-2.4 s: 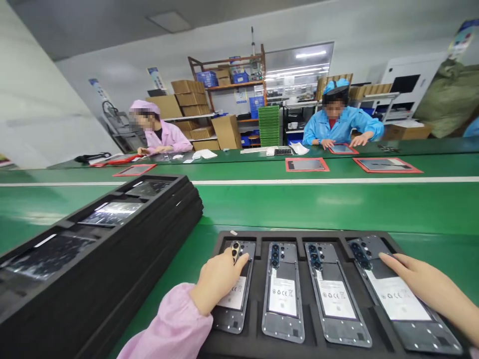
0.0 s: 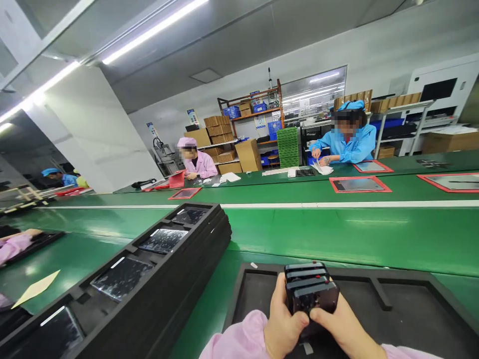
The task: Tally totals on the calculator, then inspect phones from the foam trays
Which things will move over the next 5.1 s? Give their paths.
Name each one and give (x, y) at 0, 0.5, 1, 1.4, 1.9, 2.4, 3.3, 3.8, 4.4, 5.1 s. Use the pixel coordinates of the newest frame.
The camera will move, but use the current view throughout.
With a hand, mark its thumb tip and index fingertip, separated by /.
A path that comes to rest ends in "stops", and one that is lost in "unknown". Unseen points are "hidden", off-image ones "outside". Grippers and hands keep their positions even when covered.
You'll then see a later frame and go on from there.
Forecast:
black foam tray: (344, 319) (364, 354) outside stops
phone with gold camera rings: (307, 275) (309, 275) (337, 323) outside outside outside (333, 356) (323, 324) (330, 349) (359, 309)
dark phone with blue camera rings: (305, 267) (307, 263) (335, 305) outside outside outside (342, 358) (334, 337) outside (373, 324)
dark phone with blue camera rings: (309, 283) (311, 278) (340, 329) outside outside outside outside (322, 345) outside (355, 292)
dark phone with blue camera rings: (313, 297) (315, 314) outside outside outside outside (317, 354) (311, 324) (312, 347) (344, 283)
left hand: (308, 320)/(305, 271) (239, 318)/(243, 296) outside/(274, 293) outside/(321, 347) outside unknown
right hand: (309, 308)/(308, 284) (309, 310)/(314, 287) outside/(340, 341) outside outside outside (319, 289)/(319, 282) (320, 283)/(320, 284) (327, 288)/(318, 274) (343, 330)/(344, 312)

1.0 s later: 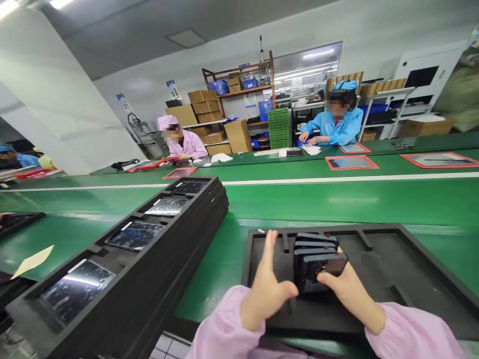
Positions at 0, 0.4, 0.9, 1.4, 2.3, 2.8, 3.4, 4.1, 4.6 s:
phone with gold camera rings: (317, 244) (328, 277) (331, 302) (328, 302) (312, 267) (307, 251) (310, 263) (332, 228) (326, 273)
dark phone with blue camera rings: (316, 237) (323, 267) (326, 292) (324, 291) (318, 270) (313, 260) (317, 271) (340, 238) (326, 288)
dark phone with blue camera rings: (318, 252) (330, 291) (333, 323) (332, 324) (307, 273) (304, 267) (307, 277) (330, 226) (322, 272)
dark phone with blue camera rings: (322, 271) (338, 301) (343, 330) (340, 332) (301, 267) (298, 252) (298, 264) (323, 216) (322, 258)
left hand: (295, 286)/(271, 234) (332, 333)/(305, 255) outside/(308, 278) unknown
right hand: (312, 271)/(318, 256) (354, 320)/(331, 262) (359, 343)/(333, 279) (332, 324)/(324, 274) (305, 231)/(304, 230) (305, 228)/(305, 232) (310, 231)/(304, 224) (320, 242)/(322, 234) (334, 293)/(328, 256)

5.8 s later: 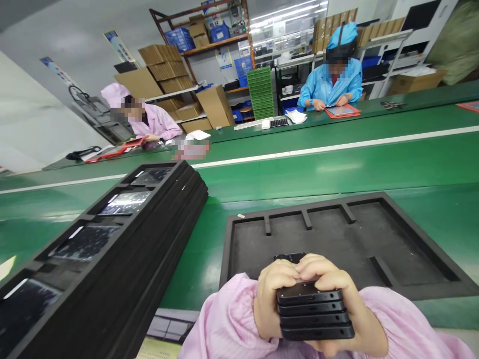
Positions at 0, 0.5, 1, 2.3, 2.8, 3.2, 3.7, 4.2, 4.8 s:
phone with gold camera rings: (314, 320) (316, 333) (316, 334) (311, 326) (306, 312) (308, 317) (313, 301) (288, 220) (294, 253)
dark phone with blue camera rings: (317, 333) (319, 347) (320, 348) hidden (309, 325) (310, 330) (316, 315) (283, 222) (287, 254)
dark phone with blue camera rings: (312, 308) (314, 320) (314, 321) (309, 315) (304, 301) (306, 304) (311, 291) (294, 217) (301, 252)
dark phone with blue camera rings: (309, 294) (310, 304) (311, 305) (306, 299) (302, 287) (303, 291) (309, 280) (300, 217) (308, 250)
right hand: outside/(316, 292) outside/(318, 301) outside/(321, 302) (304, 305)/(310, 290) (309, 340)/(311, 288) (309, 327)/(308, 287) (329, 319)/(316, 282) (293, 211)/(292, 199) (292, 214)/(285, 210)

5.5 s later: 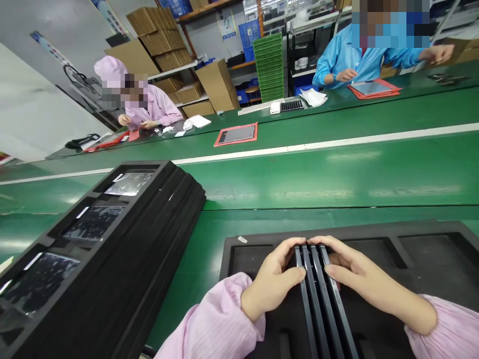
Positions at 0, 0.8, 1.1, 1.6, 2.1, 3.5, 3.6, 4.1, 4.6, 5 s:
phone with gold camera rings: (315, 304) (316, 303) (314, 306) (315, 309) (315, 309) (322, 329) (322, 323) (357, 332) hidden hidden
dark phone with blue camera rings: (305, 304) (308, 302) (306, 305) (306, 308) (307, 307) (312, 334) (312, 330) (335, 339) outside (369, 327)
dark phone with blue camera rings: (326, 304) (328, 304) (326, 307) (326, 310) (327, 309) (335, 329) (335, 324) (368, 333) hidden hidden
dark phone with blue camera rings: (338, 304) (340, 305) (338, 307) (339, 310) (340, 310) (348, 331) (349, 325) (380, 334) hidden hidden
left hand: (306, 274)/(308, 242) (318, 286)/(310, 242) (314, 276)/(307, 245) (311, 271)/(305, 246) (313, 279)/(306, 246) (318, 291)/(306, 241) (318, 290)/(305, 239) outside outside/(355, 316) outside/(350, 301)
right hand: (321, 265)/(304, 242) (324, 278)/(303, 241) (316, 268)/(304, 245) (316, 267)/(306, 247) (316, 279)/(304, 246) (322, 289)/(306, 241) (322, 291)/(306, 240) (318, 286)/(313, 241) (384, 305)/(353, 240) (350, 257)/(346, 267)

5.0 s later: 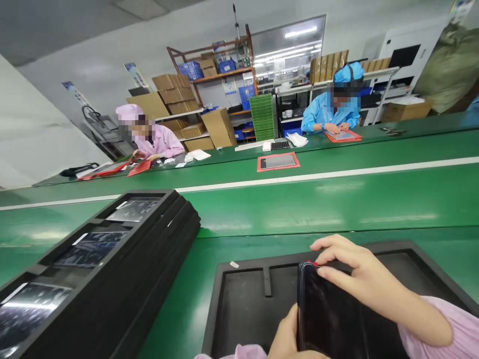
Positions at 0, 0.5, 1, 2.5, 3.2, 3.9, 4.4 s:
phone with gold camera rings: hidden hidden hidden hidden (320, 349) (317, 318) hidden
dark phone with blue camera rings: (333, 319) (321, 316) (309, 313) (306, 319) (456, 326) (415, 296) (415, 296)

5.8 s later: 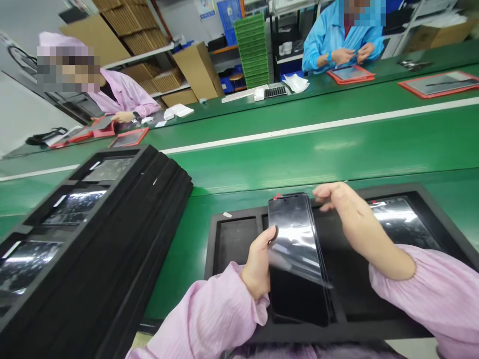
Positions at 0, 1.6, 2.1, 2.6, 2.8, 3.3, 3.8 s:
phone with gold camera rings: (297, 259) (342, 236) stops
dark phone with blue camera rings: hidden (304, 238) (299, 244) (295, 257) (289, 259) (294, 261) (291, 275)
left hand: (281, 224)/(294, 230) (307, 269)/(303, 227) (288, 261)/(291, 238) (286, 225)/(297, 225) (280, 222)/(284, 218) (277, 226)/(276, 220) (282, 228)/(293, 236)

